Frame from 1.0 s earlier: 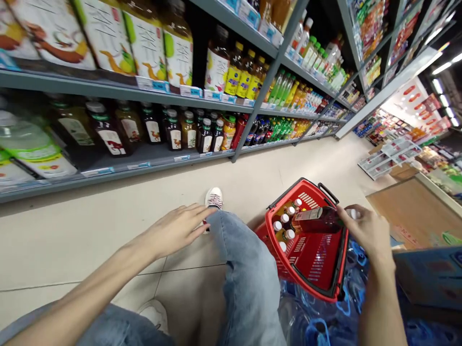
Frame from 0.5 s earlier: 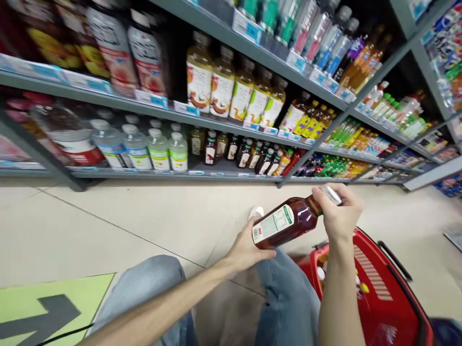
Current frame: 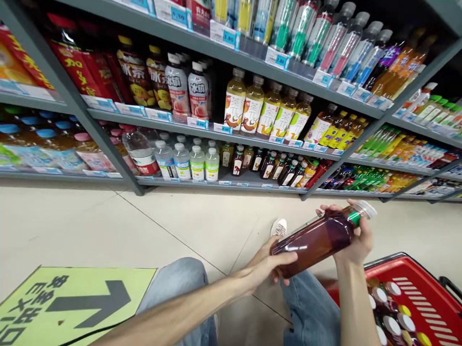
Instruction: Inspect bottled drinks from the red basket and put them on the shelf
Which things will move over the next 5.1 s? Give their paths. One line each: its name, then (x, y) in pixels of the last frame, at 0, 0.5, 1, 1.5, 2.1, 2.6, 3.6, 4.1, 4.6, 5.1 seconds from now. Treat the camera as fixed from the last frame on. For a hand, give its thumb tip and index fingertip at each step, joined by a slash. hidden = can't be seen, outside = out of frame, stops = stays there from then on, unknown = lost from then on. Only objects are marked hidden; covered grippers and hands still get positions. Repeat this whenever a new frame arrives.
dark tea bottle with camel label: (318, 240) (304, 241) (299, 242) (295, 241) (298, 239) (297, 238) (302, 246) (290, 241) (292, 244) (295, 259)
left hand: (296, 254)/(293, 245) (279, 250)/(303, 278) (277, 253)/(299, 266) (275, 252)/(290, 258) (277, 241)/(289, 248) (276, 239)/(292, 252) (276, 250)/(285, 254) (267, 244)/(269, 248) (272, 247)/(279, 251) (272, 264)/(296, 282)
right hand: (362, 216)/(348, 202) (335, 203)/(319, 203) (327, 203)/(314, 203) (326, 202)/(311, 199) (335, 204)/(319, 200) (333, 202)/(320, 203) (332, 205)/(326, 206) (321, 204)/(317, 209) (321, 211)/(319, 204) (312, 213)/(318, 209)

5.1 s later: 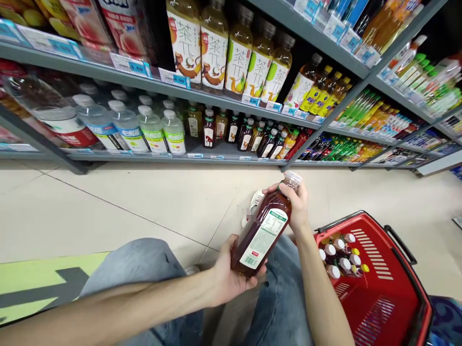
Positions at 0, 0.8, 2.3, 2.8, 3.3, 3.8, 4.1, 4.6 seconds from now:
dark tea bottle with camel label: (263, 231) (265, 226) (274, 212) (272, 213) (273, 214) (271, 214) (273, 217) (276, 216)
left hand: (242, 237)/(265, 251) (245, 234)/(262, 243) (249, 231)/(271, 238) (241, 223)/(262, 238) (244, 224)/(263, 234) (250, 229)/(265, 217) (258, 236)/(260, 211) (254, 226)/(251, 202)
right hand: (281, 184)/(289, 179) (283, 181)/(287, 175) (306, 183)/(306, 186) (316, 188)/(318, 186) (319, 189)/(320, 186) (320, 183)/(313, 181) (328, 185)/(319, 181) (345, 192)/(330, 194)

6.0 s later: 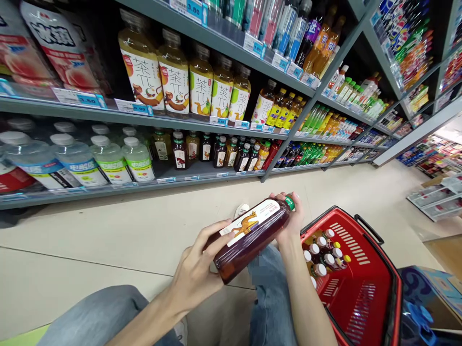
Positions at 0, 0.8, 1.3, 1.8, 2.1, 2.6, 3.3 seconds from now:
dark tea bottle with camel label: (250, 236) (256, 236) (255, 223) (250, 230) (252, 235) (254, 220) (255, 232)
left hand: (227, 253)/(234, 232) (227, 233)/(246, 272) (230, 233)/(234, 216) (231, 242)/(237, 241) (230, 235)/(247, 254) (242, 230)/(240, 221) (243, 241)/(240, 234)
right hand: (292, 192)/(287, 197) (297, 200)/(295, 191) (297, 192)/(294, 193) (289, 192)/(287, 190) (290, 193)/(289, 188) (303, 187)/(295, 190) (299, 191)/(296, 187)

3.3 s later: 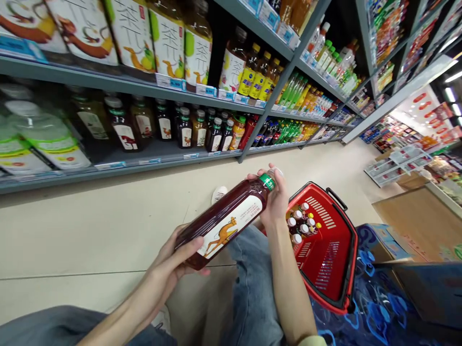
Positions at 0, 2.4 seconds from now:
dark tea bottle with camel label: (224, 221) (218, 240)
left hand: (208, 234)/(206, 225) (197, 266)/(186, 256)
right hand: (274, 170)/(270, 166) (270, 174)/(261, 171)

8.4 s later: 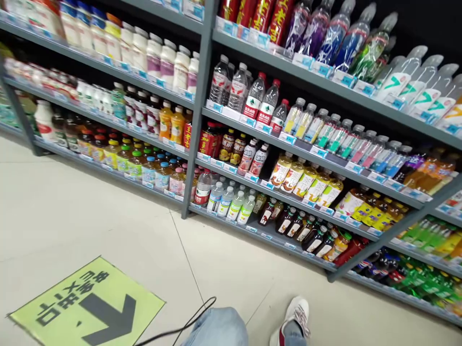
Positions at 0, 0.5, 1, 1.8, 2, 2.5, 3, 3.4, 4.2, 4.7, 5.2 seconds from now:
lemon iced tea bottle with yellow cap: hidden hidden (343, 328) (335, 325) (339, 326) (354, 330) (358, 332) (355, 330) (347, 334) (345, 343) (339, 336)

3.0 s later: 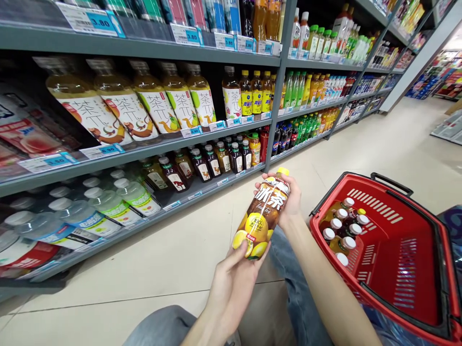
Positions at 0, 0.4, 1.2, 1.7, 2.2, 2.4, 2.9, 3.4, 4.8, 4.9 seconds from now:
lemon iced tea bottle with yellow cap: (262, 217) (262, 217) (257, 227) (260, 232) (255, 232) (256, 237) (256, 240) (256, 242) (261, 251) (261, 253)
left hand: (250, 239)/(246, 219) (245, 235)/(247, 221) (240, 240)/(255, 235) (245, 250)/(252, 239) (242, 243)/(251, 237) (244, 246)/(260, 245) (251, 259)/(265, 253) (251, 263)/(266, 255) (258, 271)/(276, 274) (259, 273)/(277, 278)
right hand: (281, 176)/(273, 175) (281, 176)/(272, 176) (271, 182)/(264, 184) (264, 185)/(260, 190) (254, 188)/(251, 193) (251, 194)/(252, 195) (248, 199)/(251, 196) (247, 201)/(250, 198) (246, 200)/(245, 198) (246, 201)/(245, 199)

